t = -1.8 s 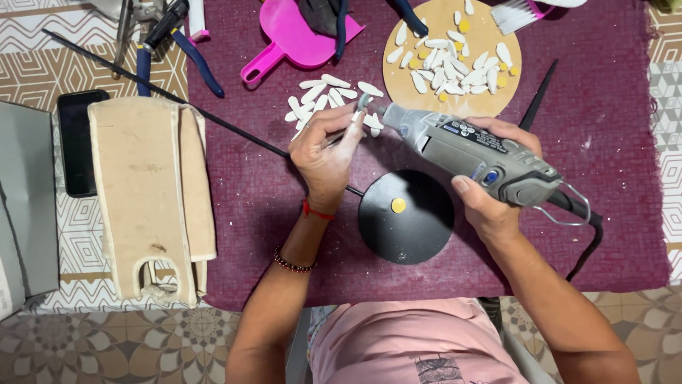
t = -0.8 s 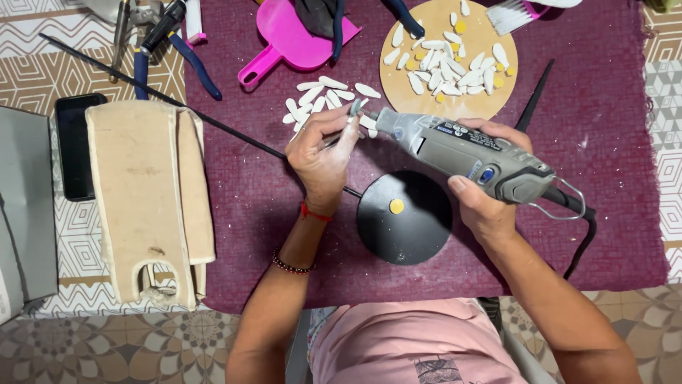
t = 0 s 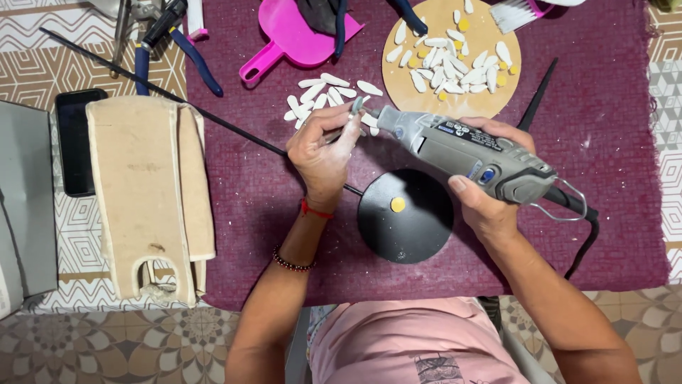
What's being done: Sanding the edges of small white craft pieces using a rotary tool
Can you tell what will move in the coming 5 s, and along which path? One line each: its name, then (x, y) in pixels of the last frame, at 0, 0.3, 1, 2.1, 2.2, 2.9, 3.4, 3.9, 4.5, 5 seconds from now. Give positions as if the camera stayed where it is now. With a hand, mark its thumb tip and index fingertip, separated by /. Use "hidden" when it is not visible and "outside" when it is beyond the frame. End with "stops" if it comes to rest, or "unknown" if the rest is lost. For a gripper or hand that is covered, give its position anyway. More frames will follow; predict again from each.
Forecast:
gray rotary tool: (470, 153) (471, 152) (478, 145) (478, 142) (479, 143) (481, 139) (484, 143) (481, 142) (478, 142) (473, 147)
left hand: (360, 113)/(352, 119) (359, 113)/(351, 118) (366, 111)/(356, 120) (359, 113)/(342, 113) (358, 113)/(341, 113) (351, 111)/(319, 87) (370, 118)/(361, 117) (363, 115)/(354, 115) stops
right hand: (445, 182)/(491, 132) (445, 180)/(493, 129) (454, 170)/(505, 120) (458, 165)/(503, 116) (459, 164)/(505, 116) (460, 159)/(509, 113) (465, 168)/(516, 119) (459, 166)/(508, 118) (458, 166)/(510, 119) (451, 173)/(502, 123)

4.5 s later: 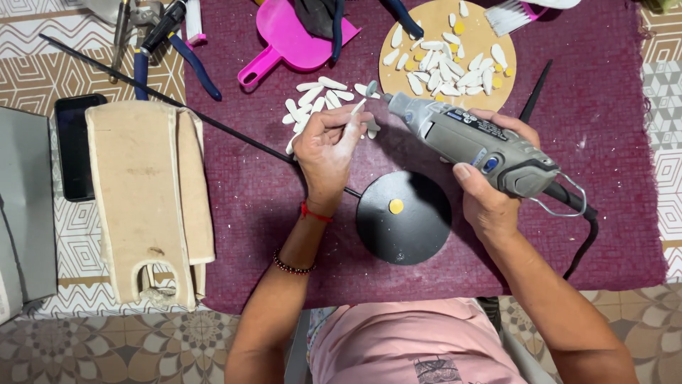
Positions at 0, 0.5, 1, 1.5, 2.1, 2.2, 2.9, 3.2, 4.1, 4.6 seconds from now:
left hand: (361, 118)/(353, 118) (358, 117)/(353, 116) (358, 118)/(353, 116) (358, 113)/(352, 103) (362, 114)/(354, 117) stops

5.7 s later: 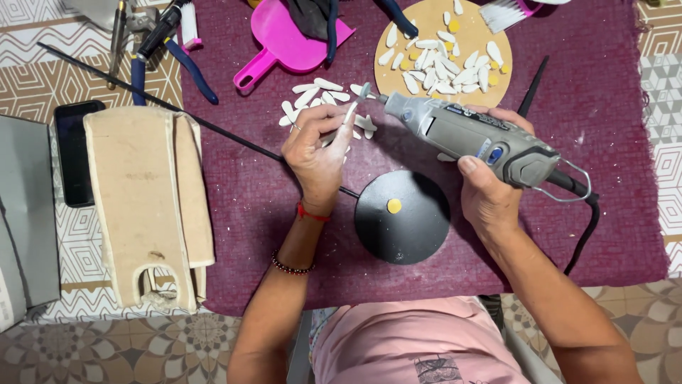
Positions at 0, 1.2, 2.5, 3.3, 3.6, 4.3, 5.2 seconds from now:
white petal-shaped craft piece: (350, 112) (349, 111) (344, 108) (346, 109) (346, 110) (347, 109) (338, 105)
left hand: (356, 112)/(348, 120) (353, 113)/(346, 122) (347, 113)/(336, 116) (348, 113)/(339, 117) (350, 113)/(341, 117) (350, 112)/(341, 117) (345, 114)/(331, 98)

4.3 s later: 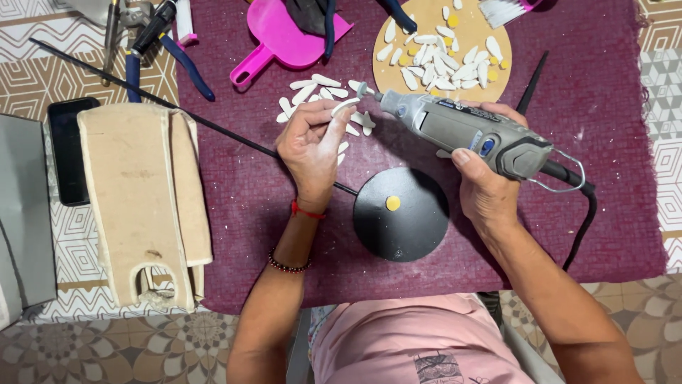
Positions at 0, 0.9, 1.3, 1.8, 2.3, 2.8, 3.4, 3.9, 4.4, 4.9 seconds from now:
left hand: (346, 109)/(337, 114) (342, 110)/(327, 95) (349, 112)/(342, 108) (348, 111)/(342, 109) (346, 110)/(342, 108) (347, 112)/(343, 110) (344, 112)/(341, 110) (345, 109)/(343, 109) (341, 110)/(343, 112) (347, 114)/(342, 104)
right hand: (449, 152)/(490, 103) (458, 144)/(493, 102) (451, 148)/(490, 103) (451, 153)/(491, 104) (450, 156)/(491, 109) (450, 157)/(493, 108) (449, 158)/(494, 111) (441, 161)/(487, 111) (438, 161)/(486, 113) (463, 145)/(506, 102)

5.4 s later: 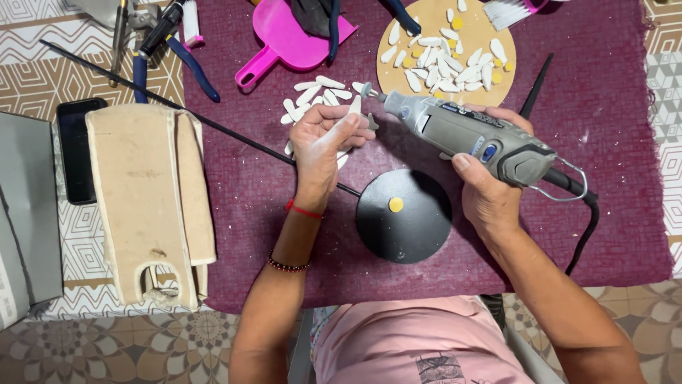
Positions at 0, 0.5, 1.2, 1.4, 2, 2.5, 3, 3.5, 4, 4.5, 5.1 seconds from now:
gray rotary tool: (470, 137) (469, 136) (471, 137) (467, 139) (473, 137) (464, 145) (456, 152) (463, 145) stops
left hand: (358, 116)/(352, 110) (357, 117)/(353, 109) (357, 118)/(353, 110) (355, 115)/(350, 107) (349, 107)/(342, 99) (355, 110)/(348, 110) stops
right hand: (452, 158)/(498, 110) (451, 157)/(496, 111) (452, 156)/(497, 110) (448, 157)/(495, 111) (454, 156)/(501, 110) (432, 170)/(485, 126) (427, 177)/(477, 131) (434, 167)/(481, 127) (430, 176)/(478, 131) (431, 177)/(480, 130) (434, 172)/(484, 130)

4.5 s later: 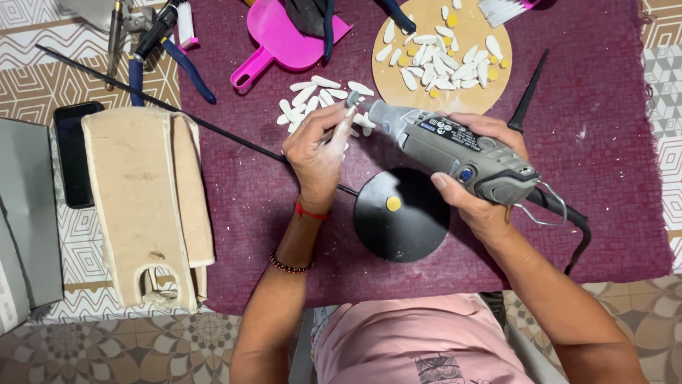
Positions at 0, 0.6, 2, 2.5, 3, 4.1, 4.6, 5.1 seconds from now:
gray rotary tool: (455, 149) (454, 145) (457, 146) (459, 147) (462, 139) (464, 137) (472, 132) (459, 136)
left hand: (353, 111)/(348, 115) (351, 109)/(345, 113) (351, 110)/(346, 114) (351, 110)/(346, 115) (351, 109)/(346, 115) (354, 113)/(346, 114) (342, 112)/(331, 101) (354, 119)/(326, 102)
right hand: (426, 175)/(473, 128) (429, 171)/(477, 127) (435, 171)/(483, 123) (434, 171)/(483, 124) (437, 163)/(484, 115) (440, 159)/(491, 112) (455, 149)/(500, 104) (441, 160)/(485, 111)

